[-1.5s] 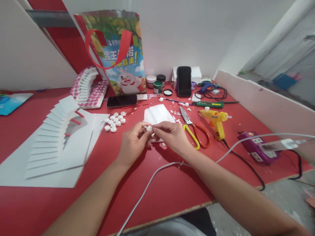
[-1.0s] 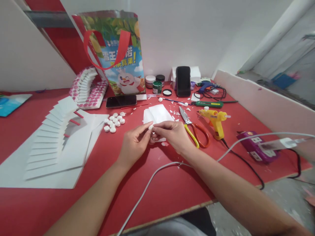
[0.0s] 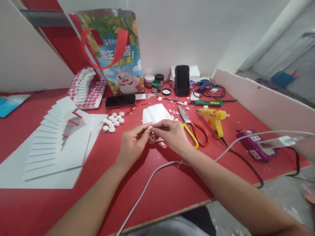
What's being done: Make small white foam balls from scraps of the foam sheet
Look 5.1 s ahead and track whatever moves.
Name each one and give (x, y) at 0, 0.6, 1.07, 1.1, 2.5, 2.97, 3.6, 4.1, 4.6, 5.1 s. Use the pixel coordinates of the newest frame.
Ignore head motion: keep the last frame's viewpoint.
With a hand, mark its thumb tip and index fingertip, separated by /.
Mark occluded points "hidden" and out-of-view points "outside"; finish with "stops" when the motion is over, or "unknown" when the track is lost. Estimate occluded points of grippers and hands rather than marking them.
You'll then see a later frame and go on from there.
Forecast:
small white foam ball: (150, 128) (147, 125) (145, 123) (145, 123) (152, 129) (153, 129) (149, 127) (145, 124) (147, 126) (148, 127)
yellow hot glue gun: (215, 117) (215, 117) (215, 117) (215, 117) (215, 117) (215, 117) (215, 117) (212, 111) (178, 128) (178, 130)
left hand: (152, 129)/(154, 125) (155, 127)/(150, 124) (148, 124)/(148, 126) (148, 124)/(148, 127) (154, 129)/(154, 127) (155, 131)/(155, 129) (152, 128)/(149, 127) (146, 125)/(145, 124) (150, 127)/(145, 125) (150, 128)/(147, 126)
right hand: (150, 129)/(152, 130) (151, 129)/(153, 126) (159, 120)/(160, 126) (158, 121)/(160, 126) (156, 127)/(157, 131) (157, 129)/(157, 131) (213, 127)/(224, 136) (197, 120)/(199, 129) (171, 135)/(179, 145) (170, 136)/(175, 143)

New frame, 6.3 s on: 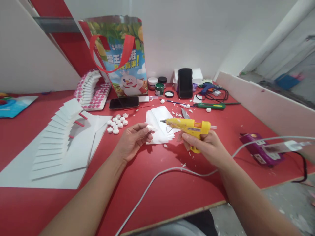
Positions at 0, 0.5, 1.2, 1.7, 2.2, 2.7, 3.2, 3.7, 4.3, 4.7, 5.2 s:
small white foam ball: (150, 127) (151, 129) (148, 130) (148, 128) (150, 130) (152, 132) (153, 134) (154, 136) stops
yellow hot glue gun: (192, 128) (227, 121) stops
left hand: (152, 129)/(150, 126) (153, 131)/(152, 128) (148, 129)/(149, 129) (151, 129)/(150, 128) (153, 130)/(152, 129) (154, 131)/(152, 126) (155, 134)/(152, 130) (155, 137)/(152, 133) (156, 138)/(152, 134) stops
right hand: (182, 135)/(181, 140) (215, 122)/(219, 127) (211, 141)/(211, 121) (158, 129)/(152, 128) (160, 132)/(153, 130) (161, 132)/(155, 132) (162, 133)/(157, 134) (164, 134)/(157, 136) (164, 134)/(158, 135) (166, 132)/(159, 134) (166, 133)/(159, 138)

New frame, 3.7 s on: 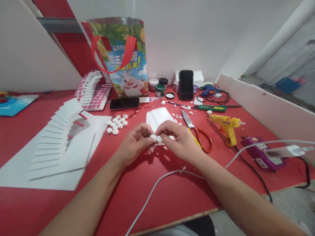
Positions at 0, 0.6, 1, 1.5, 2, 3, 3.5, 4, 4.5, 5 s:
small white foam ball: (154, 138) (154, 138) (155, 138) (155, 139) (155, 141) (152, 137) (153, 134) (152, 133) (147, 127) (149, 132)
scissors with yellow and red handles: (191, 126) (191, 126) (191, 126) (191, 126) (191, 126) (191, 126) (191, 126) (190, 127) (195, 131) (172, 144)
left hand: (155, 138)/(152, 135) (155, 140)/(152, 136) (157, 140)/(154, 137) (157, 141)/(153, 138) (157, 141)/(158, 128) (152, 136)/(153, 132) (155, 134)/(152, 133) (155, 134)/(151, 130) (150, 130)/(144, 125) (158, 134)/(151, 130)
right hand: (163, 135)/(157, 137) (164, 136)/(157, 137) (166, 134)/(159, 136) (166, 135)/(158, 140) (166, 130)/(162, 127) (172, 123)/(165, 118) (173, 126)/(167, 125) (192, 138)/(195, 131) (186, 142)/(193, 132) (164, 162)/(173, 145)

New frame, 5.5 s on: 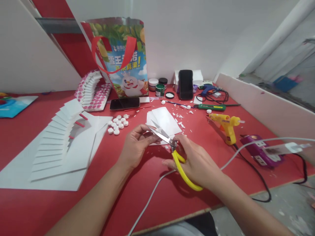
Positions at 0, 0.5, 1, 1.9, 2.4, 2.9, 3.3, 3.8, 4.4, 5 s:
small white foam ball: (153, 131) (157, 132) (159, 133) (158, 134) (160, 136) (160, 136) (161, 139) (161, 140) (162, 141) (162, 142)
scissors with yellow and red handles: (173, 144) (174, 147) (187, 141) (192, 127) stops
left hand: (160, 135)/(154, 132) (161, 135)/(153, 132) (163, 135)/(156, 132) (162, 136)/(155, 133) (162, 139)/(158, 133) (162, 139)/(157, 129) (164, 140)/(158, 127) (164, 142)/(161, 123) (165, 143)/(161, 124) (165, 144)/(162, 125)
right hand: (163, 159)/(173, 143) (166, 156)/(173, 145) (180, 145)/(185, 143) (167, 139)/(165, 141) (172, 138)/(171, 143) (176, 134)/(166, 130) (173, 139)/(165, 138) (174, 140)/(166, 139) (175, 141)/(163, 141) (175, 142)/(162, 143)

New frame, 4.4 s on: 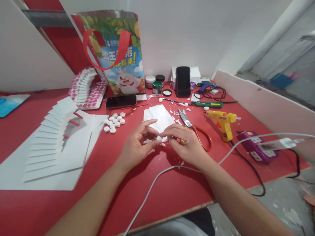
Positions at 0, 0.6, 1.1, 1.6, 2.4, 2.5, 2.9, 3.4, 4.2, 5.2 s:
small white foam ball: (159, 138) (158, 140) (158, 140) (163, 153) (160, 152) (160, 150) (159, 141) (158, 141) (157, 140) (153, 135)
left hand: (162, 140)/(157, 121) (161, 141)/(158, 123) (162, 142)/(158, 123) (166, 151)/(172, 137) (161, 151)/(171, 135) (161, 149)/(169, 131) (161, 142)/(160, 128) (161, 142)/(160, 128) (160, 142)/(160, 126) (156, 138)/(154, 122)
right hand: (171, 138)/(160, 138) (171, 139)/(159, 140) (171, 139)/(159, 141) (162, 134)/(166, 134) (164, 137)/(164, 133) (163, 138)/(161, 127) (167, 137)/(161, 136) (168, 139)/(159, 141) (170, 130)/(174, 135) (189, 128)/(189, 135)

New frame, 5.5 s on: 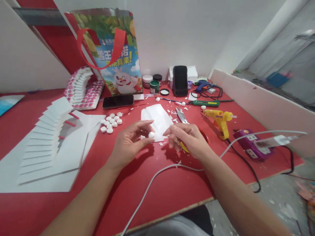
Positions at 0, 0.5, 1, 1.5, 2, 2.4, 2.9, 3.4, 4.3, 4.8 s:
small white foam ball: (152, 135) (154, 137) (151, 133) (143, 128) (141, 127) (143, 128) (147, 129) (149, 130) (155, 134) (154, 133)
scissors with yellow and red handles: (185, 122) (185, 122) (185, 122) (185, 122) (185, 122) (185, 122) (186, 125) (193, 130) (173, 147) (173, 148)
left hand: (154, 138)/(153, 122) (156, 139)/(158, 124) (154, 135)/(155, 129) (144, 125)/(145, 127) (141, 122)/(143, 128) (145, 128)/(144, 123) (147, 131)/(149, 122) (149, 132)/(148, 127) (156, 138)/(153, 132) (157, 138)/(155, 134)
right hand: (170, 127)/(165, 136) (157, 139)/(163, 144) (181, 116)/(182, 128) (172, 124)/(185, 140) (172, 124)/(174, 135) (163, 141)/(163, 146) (188, 136)/(193, 129) (186, 144)/(193, 131) (163, 169)/(174, 146) (166, 165)/(175, 148)

